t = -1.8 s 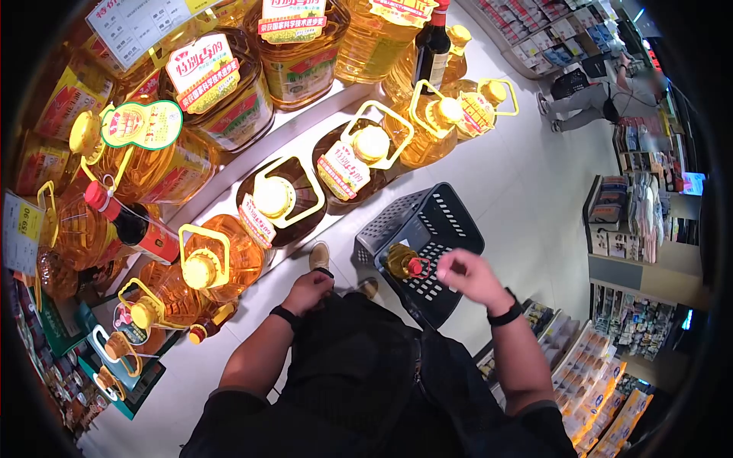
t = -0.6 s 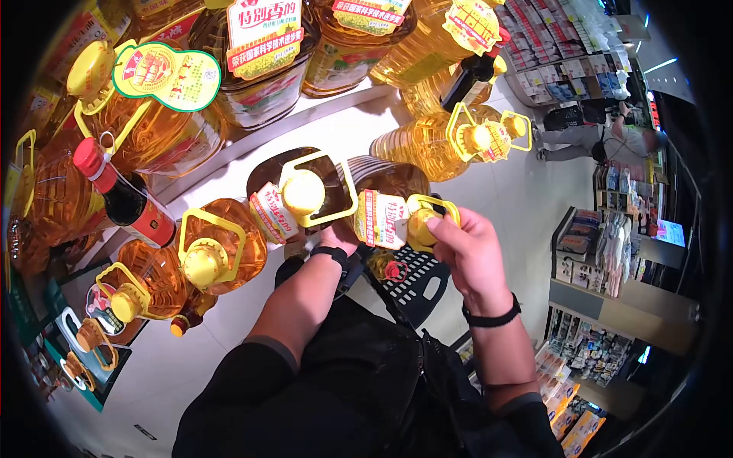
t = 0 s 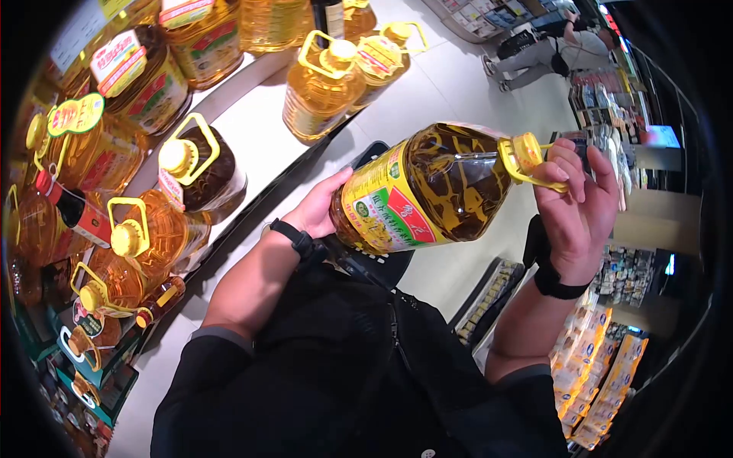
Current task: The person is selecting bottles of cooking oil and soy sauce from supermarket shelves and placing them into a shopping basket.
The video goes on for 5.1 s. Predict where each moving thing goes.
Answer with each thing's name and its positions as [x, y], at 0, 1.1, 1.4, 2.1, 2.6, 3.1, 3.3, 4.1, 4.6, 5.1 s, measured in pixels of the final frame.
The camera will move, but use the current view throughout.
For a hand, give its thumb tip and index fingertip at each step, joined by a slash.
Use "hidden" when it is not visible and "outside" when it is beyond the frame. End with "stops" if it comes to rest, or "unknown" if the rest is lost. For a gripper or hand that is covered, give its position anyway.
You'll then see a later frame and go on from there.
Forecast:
dark plastic wheeled shopping basket: [384, 250] [384, 250] [384, 250] [384, 250] [469, 186] [497, 129] [498, 111] [507, 44] outside outside
dark cooking oil jug with yellow cap: [429, 189] [408, 196] [391, 188] [388, 191] [453, 182] [471, 140] [471, 123] [481, 52] outside outside
left hand: [348, 168]/[377, 178] [377, 258]/[367, 263] [379, 256]/[367, 261] [397, 239]/[389, 242] [439, 228]/[424, 232] [467, 155]/[452, 157] [471, 135]/[455, 137] [507, 68]/[495, 75] [481, 12]/[475, 21] outside
right hand: [597, 150]/[587, 159] [439, 185]/[443, 190] [409, 186]/[412, 187] [404, 191]/[404, 193] [445, 263]/[438, 252] [468, 186]/[469, 186] [474, 158]/[475, 160] [508, 81]/[508, 82] [484, 22]/[485, 23] outside

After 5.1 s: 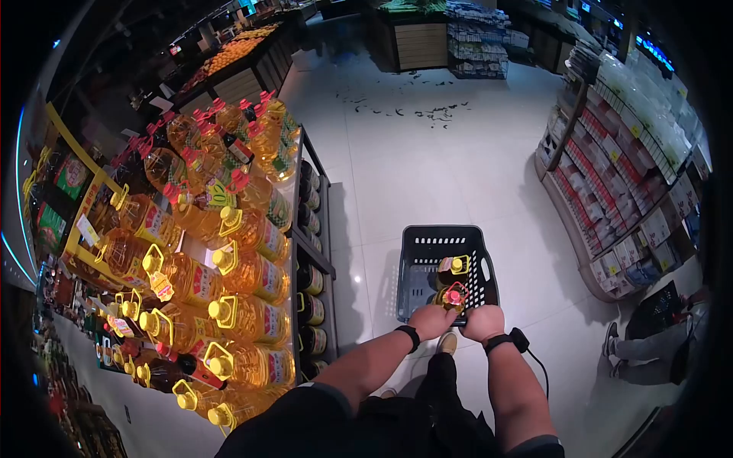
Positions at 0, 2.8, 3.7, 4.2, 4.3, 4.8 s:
dark plastic wheeled shopping basket: [447, 275] hidden [276, 98] [260, 103] [252, 104] [225, 116]
dark cooking oil jug with yellow cap: [452, 269] hidden [265, 73] [247, 78] [240, 79] [216, 87]

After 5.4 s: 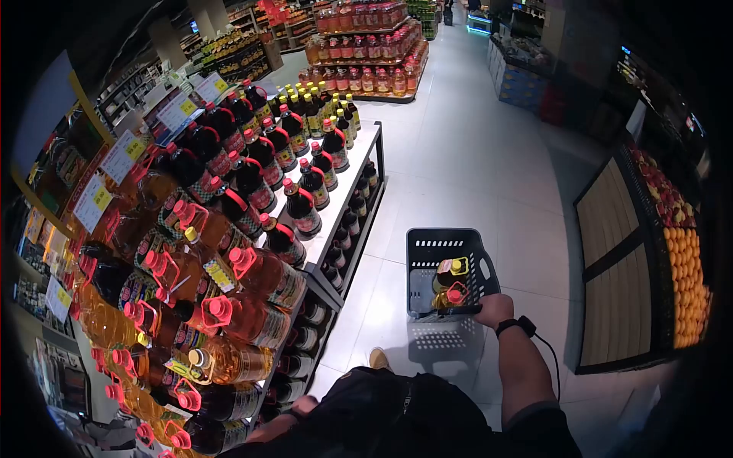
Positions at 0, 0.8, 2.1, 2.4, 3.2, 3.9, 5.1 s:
dark plastic wheeled shopping basket: [449, 274] [445, 168] [435, 209] [435, 209] [435, 209] [440, 199] [437, 203]
dark cooking oil jug with yellow cap: [452, 270] [453, 167] [446, 207] stops
soy sauce bottle with red cap and handle: [334, 147] [334, 147] [334, 147] [334, 147] [413, 124] [460, 156] [421, 215]
left hand: [325, 394]/[317, 395] [376, 290]/[370, 301] [313, 210]/[307, 212] [310, 201]/[304, 202] [374, 109]/[395, 116] [447, 160]/[443, 164] [436, 166]/[432, 165]
right hand: [477, 317]/[481, 309] [468, 199]/[472, 197] [330, 128]/[332, 124] [327, 133]/[328, 133] [420, 81]/[422, 84] [464, 135]/[465, 136] [421, 212]/[421, 215]

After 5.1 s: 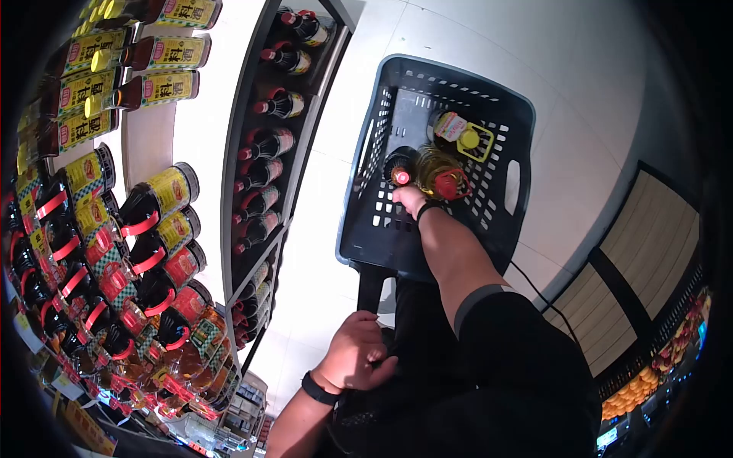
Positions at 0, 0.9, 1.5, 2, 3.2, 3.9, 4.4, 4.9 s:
dark plastic wheeled shopping basket: [438, 172] [437, 202] [421, 255] [373, 303] stops
soy sauce bottle with red cap and handle: [402, 167] [400, 182] stops
soy sauce bottle with red cap and handle: [174, 270] [174, 270] [174, 270] [174, 270] [203, 350] [195, 450] [217, 445] [213, 439]
left hand: [390, 358]/[375, 362] [402, 422]/[390, 414] [341, 444]/[347, 427] [204, 371]/[209, 373] [171, 387]/[176, 380] outside outside outside
right hand: [392, 196]/[395, 193] [445, 333]/[443, 320] [410, 430]/[413, 423] [265, 432]/[265, 426] outside unknown

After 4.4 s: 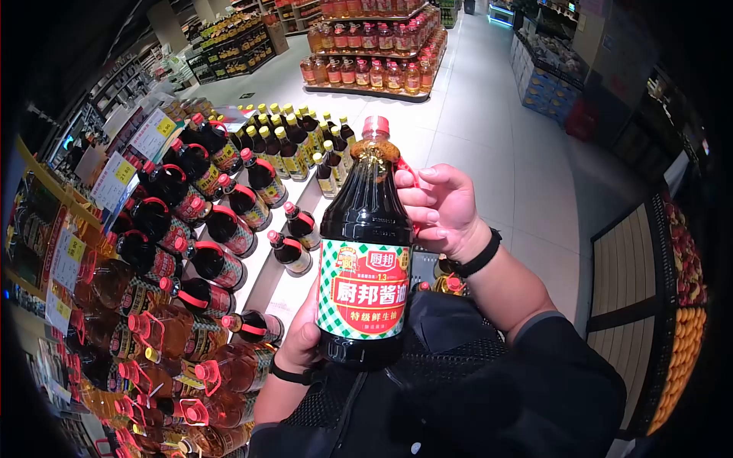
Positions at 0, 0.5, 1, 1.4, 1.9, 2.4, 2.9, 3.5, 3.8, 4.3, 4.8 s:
dark plastic wheeled shopping basket: [431, 273] [431, 273] [431, 273] [431, 273] [451, 256] [445, 264] [445, 264] [445, 264] [445, 264] [452, 243] [387, 276]
soy sauce bottle with red cap and handle: [365, 258] [359, 258] [363, 260] [386, 239] [463, 208] [438, 225] [427, 252] [427, 265] stops
left hand: [308, 328]/[335, 264] [290, 319]/[330, 265] [283, 310]/[328, 263] [324, 254]/[359, 235] [462, 276]/[460, 276] [463, 259]/[454, 264] [450, 268]/[445, 268] [456, 262]/[451, 262] [465, 256]/[460, 258] [461, 275]/[458, 280] [309, 332]/[313, 336]
right hand: [424, 169]/[413, 179] [409, 174]/[402, 183] [404, 178]/[398, 186] [440, 170]/[429, 181] [471, 193]/[475, 196] [440, 211]/[440, 213] [424, 244]/[424, 244] [433, 256]/[434, 259] [461, 255]/[461, 258] [464, 285]/[460, 282] [383, 311]/[385, 299]

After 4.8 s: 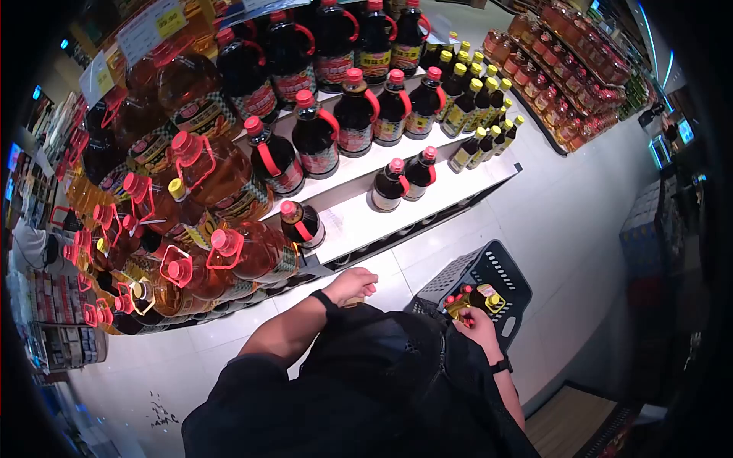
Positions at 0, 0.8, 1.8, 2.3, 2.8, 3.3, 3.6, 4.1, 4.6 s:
dark plastic wheeled shopping basket: [479, 295] [479, 295] [479, 295] [479, 295] [503, 292] [477, 302] stops
soy sauce bottle with red cap and handle: [301, 224] [302, 229] [514, 264] [568, 315] [543, 271] [506, 252] [495, 256] [491, 263] [513, 267]
left hand: [367, 278]/[367, 284] [289, 287]/[299, 290] [472, 253]/[499, 249] [503, 319]/[511, 303] [511, 329]/[495, 329] [489, 327]/[490, 328] [480, 332]/[483, 334] [479, 335]/[481, 336] [502, 330]/[493, 328]
right hand: [451, 320]/[458, 310] [283, 236]/[291, 237] [599, 273]/[594, 288] [587, 308]/[581, 314] [543, 274]/[544, 275] [500, 263]/[499, 260] [486, 267]/[485, 265] [475, 279]/[474, 279] [500, 315]/[497, 315]

